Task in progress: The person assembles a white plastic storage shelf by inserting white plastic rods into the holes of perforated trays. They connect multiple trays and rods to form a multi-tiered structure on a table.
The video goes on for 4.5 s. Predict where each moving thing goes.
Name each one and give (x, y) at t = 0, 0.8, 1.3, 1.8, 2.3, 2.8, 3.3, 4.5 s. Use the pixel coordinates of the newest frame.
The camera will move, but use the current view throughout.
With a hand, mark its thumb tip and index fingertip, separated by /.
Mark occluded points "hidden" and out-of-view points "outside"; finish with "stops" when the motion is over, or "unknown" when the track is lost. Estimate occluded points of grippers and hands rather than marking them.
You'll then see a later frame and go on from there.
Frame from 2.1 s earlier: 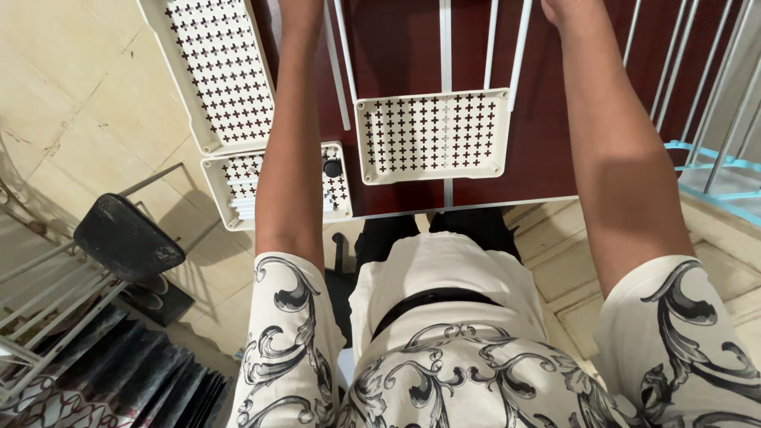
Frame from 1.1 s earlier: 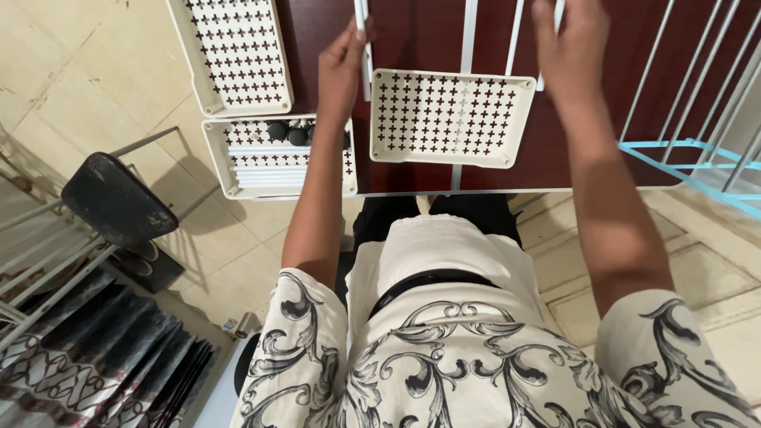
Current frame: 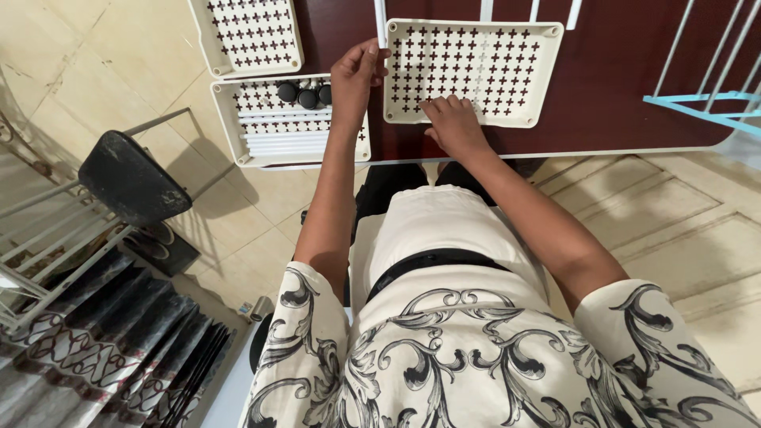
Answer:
white perforated plastic tray: (470, 74) (462, 80) (463, 61) (466, 37) (462, 37) (466, 39) (467, 25) (462, 22)
white four-rod shelf frame: (380, 24) (378, 29) (378, 21) (374, 16) (370, 13) (367, 28) (367, 31) (365, 38)
left hand: (373, 46)/(383, 41) (372, 23)/(379, 19) (375, 33)/(384, 34) (375, 30)/(385, 39) (363, 26)/(378, 28) (366, 21)/(368, 11) (379, 8)/outside (377, 29)/(364, 4)
right hand: (429, 133)/(423, 106) (443, 90)/(429, 82) (434, 80)/(422, 71) (429, 77)/(421, 72) (434, 88)/(421, 82) (437, 88)/(422, 84) (433, 90)/(420, 82) (438, 86)/(421, 78)

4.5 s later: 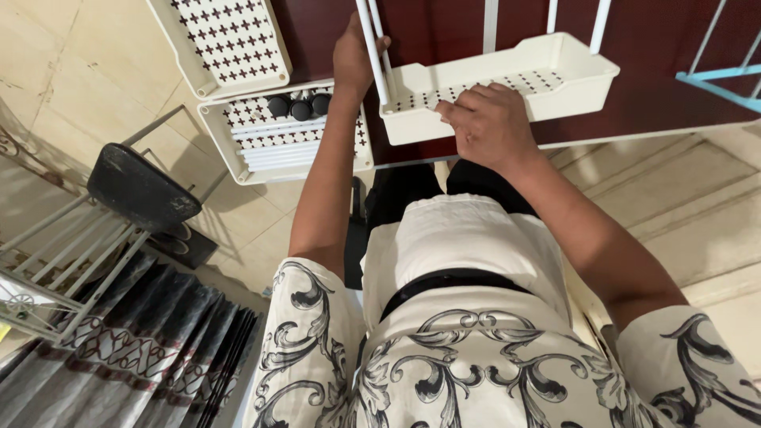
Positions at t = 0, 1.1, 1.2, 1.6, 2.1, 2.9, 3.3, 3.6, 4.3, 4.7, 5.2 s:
white perforated plastic tray: (496, 92) (489, 83) (489, 83) (487, 79) (486, 83) (487, 89) (491, 85) (490, 86) (479, 86) (479, 82) (474, 81)
white four-rod shelf frame: (373, 51) (366, 36) (365, 36) (366, 37) (367, 40) (371, 46) (373, 46) (372, 45) (359, 39) (356, 38) (352, 40)
left hand: (386, 41)/(370, 14) (381, 41)/(371, 12) (381, 41)/(372, 13) (380, 35)/(370, 19) (375, 39)/(369, 31) (379, 59)/(387, 68) (380, 57)/(391, 71) (379, 58)/(389, 72) (369, 56)/(381, 74) (366, 55)/(375, 78) (362, 55)/(371, 82)
right hand: (460, 118)/(440, 111) (444, 126)/(423, 90) (442, 125)/(423, 90) (443, 120)/(422, 86) (442, 121)/(424, 86) (434, 123)/(425, 91) (436, 120)/(430, 92) (435, 118)/(429, 92) (485, 102)/(499, 58) (606, 9)/(584, 7) (594, 10)/(574, 24)

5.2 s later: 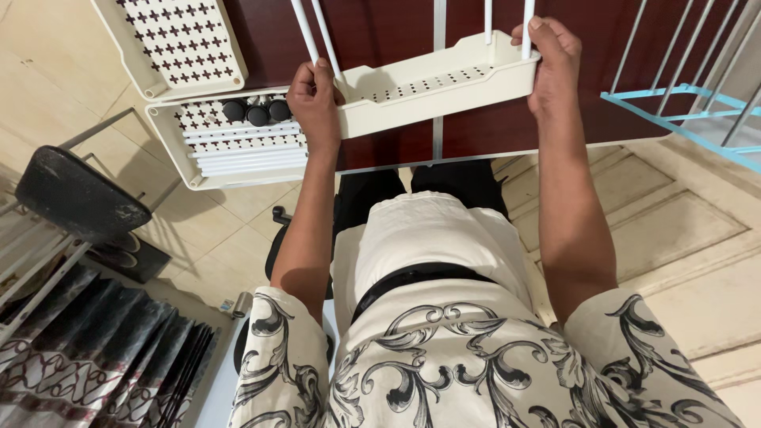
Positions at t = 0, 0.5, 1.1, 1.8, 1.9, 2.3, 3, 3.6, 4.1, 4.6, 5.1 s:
white four-rod shelf frame: (309, 43) (307, 44) (309, 46) (309, 46) (310, 46) (309, 44) (310, 44) (311, 47) (315, 54) (317, 57) (311, 55)
left hand: (320, 59)/(330, 86) (317, 63)/(327, 86) (314, 68)/(331, 82) (313, 66)/(335, 81) (312, 65)/(334, 82) (314, 60)/(332, 78) (314, 61)/(333, 79) (313, 64)/(335, 77) (311, 70)/(335, 75) (312, 70)/(336, 76) (302, 62)/(330, 81)
right hand: (537, 23)/(520, 35) (536, 34)/(523, 47) (532, 38)/(518, 49) (531, 43)/(518, 52) (530, 43)/(517, 51) (526, 50)/(512, 49) (522, 56)/(512, 50) (522, 61)/(510, 50) (520, 62)/(511, 54) (525, 63)/(516, 55) (529, 64)/(513, 50)

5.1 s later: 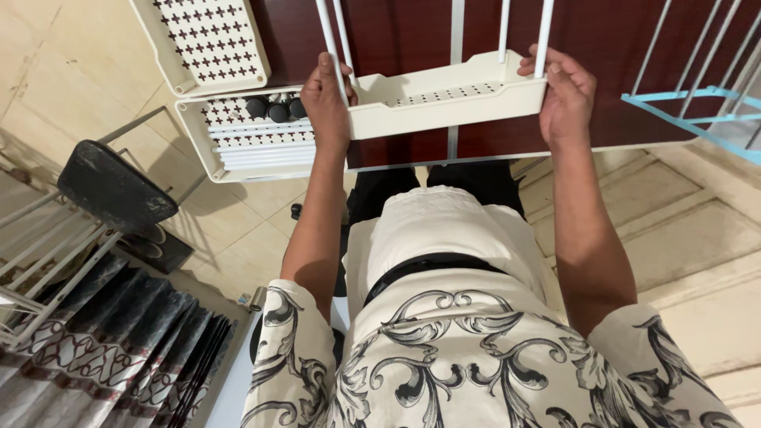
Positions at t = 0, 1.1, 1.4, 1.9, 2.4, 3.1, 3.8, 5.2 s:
white perforated plastic tray: (445, 96) (449, 95) (443, 98) (435, 98) (423, 100) (419, 100) (423, 96) (423, 88)
white four-rod shelf frame: (333, 51) (336, 42) (333, 42) (322, 49) (309, 50) (312, 48) (314, 44) (318, 39)
left hand: (324, 58)/(351, 78) (331, 57)/(352, 69) (384, 92)/(383, 67) (464, 123)/(489, 84) (457, 127)/(483, 86) (449, 125)/(476, 82) (463, 120)/(481, 74) (462, 116)/(483, 74)
right hand: (551, 63)/(535, 49) (550, 53)/(540, 52) (547, 52)/(538, 49) (534, 62)/(529, 50) (517, 61)/(510, 64) (517, 56)/(511, 59) (521, 46)/(516, 51) (522, 46)/(514, 56)

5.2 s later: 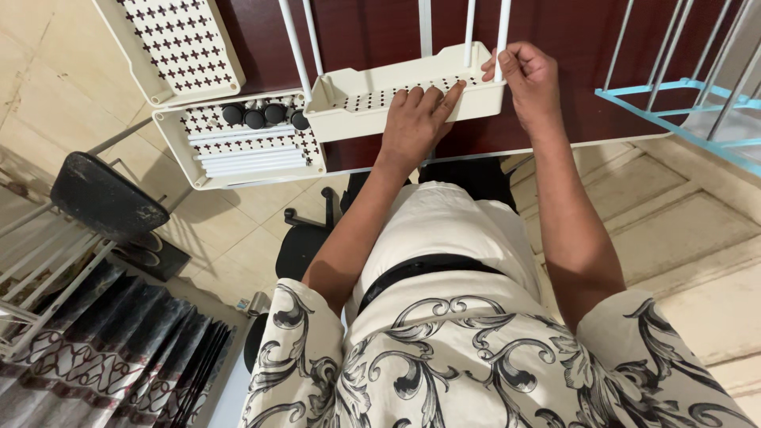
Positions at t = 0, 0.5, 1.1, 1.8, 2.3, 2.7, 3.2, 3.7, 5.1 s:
white perforated plastic tray: (404, 95) (403, 96) (401, 88) (423, 90) (423, 96) (441, 97) (482, 105) (491, 102) (486, 114)
white four-rod shelf frame: (296, 50) (298, 47) (298, 40) (316, 49) (320, 53) (338, 55) (372, 76) (384, 82) (385, 86)
left hand: (444, 121)/(462, 81) (444, 120)/(462, 81) (442, 115)/(463, 73) (357, 95)/(348, 68) (330, 82)/(315, 58) (354, 103)/(338, 68) (392, 135)/(381, 104) (391, 130)/(391, 118) (391, 135)/(394, 129)
right hand: (500, 52)/(493, 61) (494, 62)/(497, 65) (497, 59)/(495, 66) (515, 52)/(509, 48) (516, 58)/(531, 27) (445, 81)/(443, 59) (376, 78)/(376, 72) (381, 80)/(384, 78) (382, 93)/(390, 91)

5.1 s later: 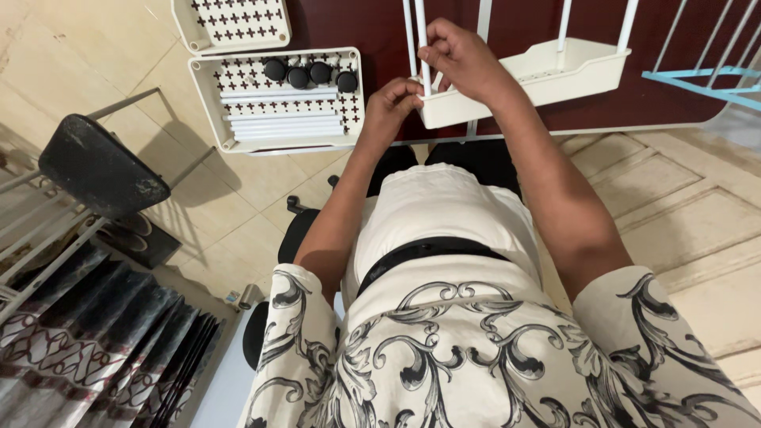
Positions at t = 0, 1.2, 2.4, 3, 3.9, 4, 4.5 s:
white perforated plastic tray: (523, 81) (482, 36) (437, 58) (427, 60) (440, 66) (447, 66) (457, 64)
white four-rod shelf frame: (423, 45) (435, 40) (468, 52) (465, 56) (517, 44) (525, 42) (544, 41)
left hand: (421, 101)/(424, 95) (434, 101)/(420, 86) (455, 132)/(441, 128) (448, 131)/(439, 130) (424, 118)/(420, 93) (400, 108)/(385, 85) (421, 140)/(418, 104)
right hand: (420, 51)/(428, 51) (432, 50)/(433, 41) (469, 76)/(461, 73) (467, 87)/(458, 92) (518, 59)/(500, 53) (526, 57)/(507, 52) (546, 47)/(526, 33)

